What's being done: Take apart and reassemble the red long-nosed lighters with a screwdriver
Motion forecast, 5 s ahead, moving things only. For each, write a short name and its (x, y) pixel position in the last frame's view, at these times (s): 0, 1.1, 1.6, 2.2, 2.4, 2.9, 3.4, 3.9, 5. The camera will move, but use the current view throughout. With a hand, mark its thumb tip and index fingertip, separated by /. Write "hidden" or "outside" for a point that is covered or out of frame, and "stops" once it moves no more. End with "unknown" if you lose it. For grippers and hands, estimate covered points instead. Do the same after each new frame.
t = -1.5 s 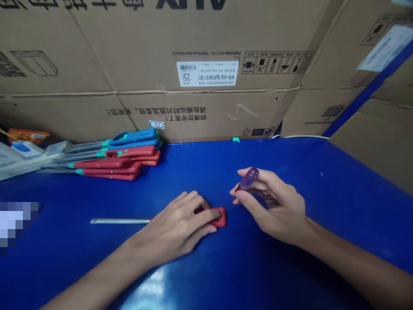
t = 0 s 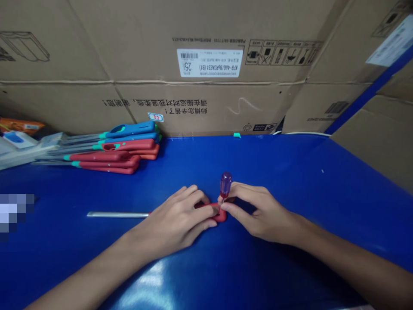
purple-handled screwdriver: (224, 191) (232, 198) (225, 192) (229, 200) (226, 193) (228, 194) (231, 186) (233, 194) (240, 188)
right hand: (225, 206)/(221, 208) (223, 208)/(226, 211) (226, 204)/(219, 207) (220, 210)/(225, 211) (219, 208)/(222, 208) (217, 207)/(222, 209) (223, 201)/(222, 207) (215, 201)/(232, 212) (230, 200)/(224, 215)

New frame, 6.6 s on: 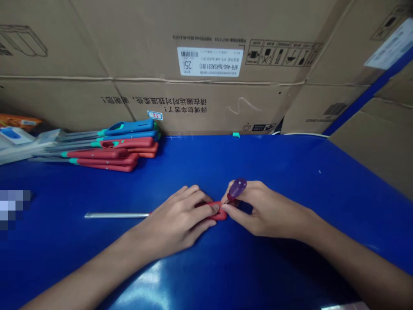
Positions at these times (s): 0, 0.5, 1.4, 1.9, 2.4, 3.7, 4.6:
purple-handled screwdriver: (233, 194) (234, 193) (246, 193) (241, 187) (230, 183) (242, 194) (234, 191)
right hand: (225, 204)/(231, 214) (213, 199)/(238, 210) (231, 203)/(225, 208) (230, 201)/(227, 206) (226, 199)/(222, 203) (219, 199)/(245, 208) (227, 206)/(222, 215)

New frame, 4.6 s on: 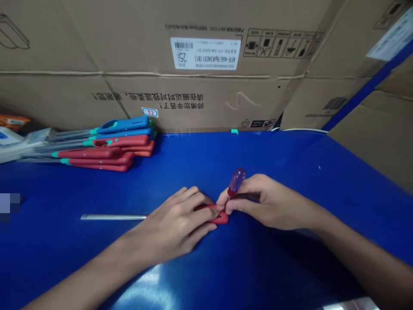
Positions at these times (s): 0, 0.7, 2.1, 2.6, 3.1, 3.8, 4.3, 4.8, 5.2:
purple-handled screwdriver: (233, 189) (244, 198) (241, 188) (235, 193) (245, 197) (232, 183) (239, 187) (239, 192) (244, 193)
right hand: (225, 206)/(221, 215) (220, 202)/(240, 214) (225, 200)/(221, 202) (222, 206)/(225, 211) (214, 203)/(245, 211) (220, 202)/(228, 206) (228, 201)/(224, 202) (228, 199)/(226, 209) (223, 199)/(241, 208)

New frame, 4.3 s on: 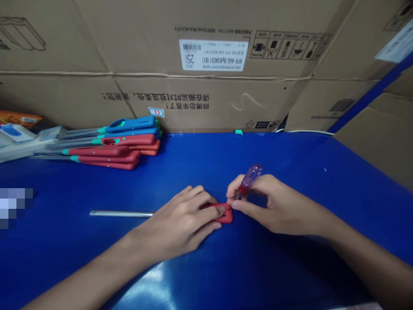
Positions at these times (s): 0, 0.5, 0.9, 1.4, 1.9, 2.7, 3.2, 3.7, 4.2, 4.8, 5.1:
purple-handled screwdriver: (245, 187) (246, 191) (250, 193) (248, 191) (255, 191) (260, 195) (235, 195) (242, 185) (251, 181) (257, 192) (243, 190)
right hand: (234, 200)/(230, 202) (234, 198)/(232, 208) (229, 199)/(247, 207) (221, 197)/(249, 209) (229, 203)/(239, 203) (240, 205)/(239, 210) (224, 206)/(236, 211) (218, 195)/(248, 208) (232, 198)/(236, 205) (238, 202)/(236, 209) (229, 202)/(236, 211)

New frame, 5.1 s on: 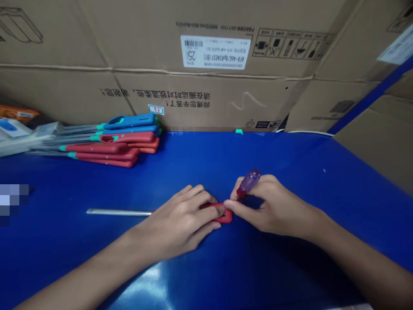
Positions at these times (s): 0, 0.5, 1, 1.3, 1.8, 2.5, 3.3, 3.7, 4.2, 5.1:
purple-handled screwdriver: (243, 189) (241, 173) (253, 180) (254, 184) (240, 192) (242, 190) (264, 189) (259, 179) (244, 177) (240, 177)
right hand: (228, 202)/(236, 211) (222, 187)/(242, 205) (236, 194)/(236, 201) (239, 198)/(235, 206) (232, 204)/(237, 214) (220, 195)/(247, 210) (240, 203)/(251, 198) (250, 183)/(247, 187) (236, 165)/(238, 180) (233, 164)/(237, 179)

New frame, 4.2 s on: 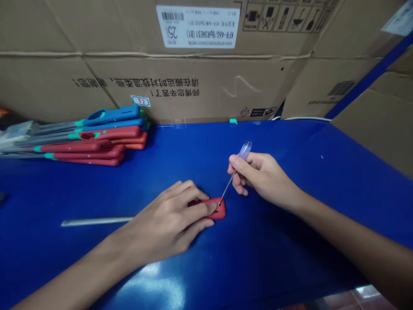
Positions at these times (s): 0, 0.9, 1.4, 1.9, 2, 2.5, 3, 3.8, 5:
purple-handled screwdriver: (236, 169) (233, 170) (240, 170) (234, 183) (232, 184) (223, 187) (226, 186) (221, 190) (222, 190)
right hand: (227, 157)/(230, 173) (225, 156)/(230, 171) (226, 166)/(228, 172) (227, 197)/(237, 150) (227, 200)/(229, 157) (234, 201)/(222, 162) (228, 199)/(224, 162) (231, 201)/(209, 172) (231, 203)/(203, 178)

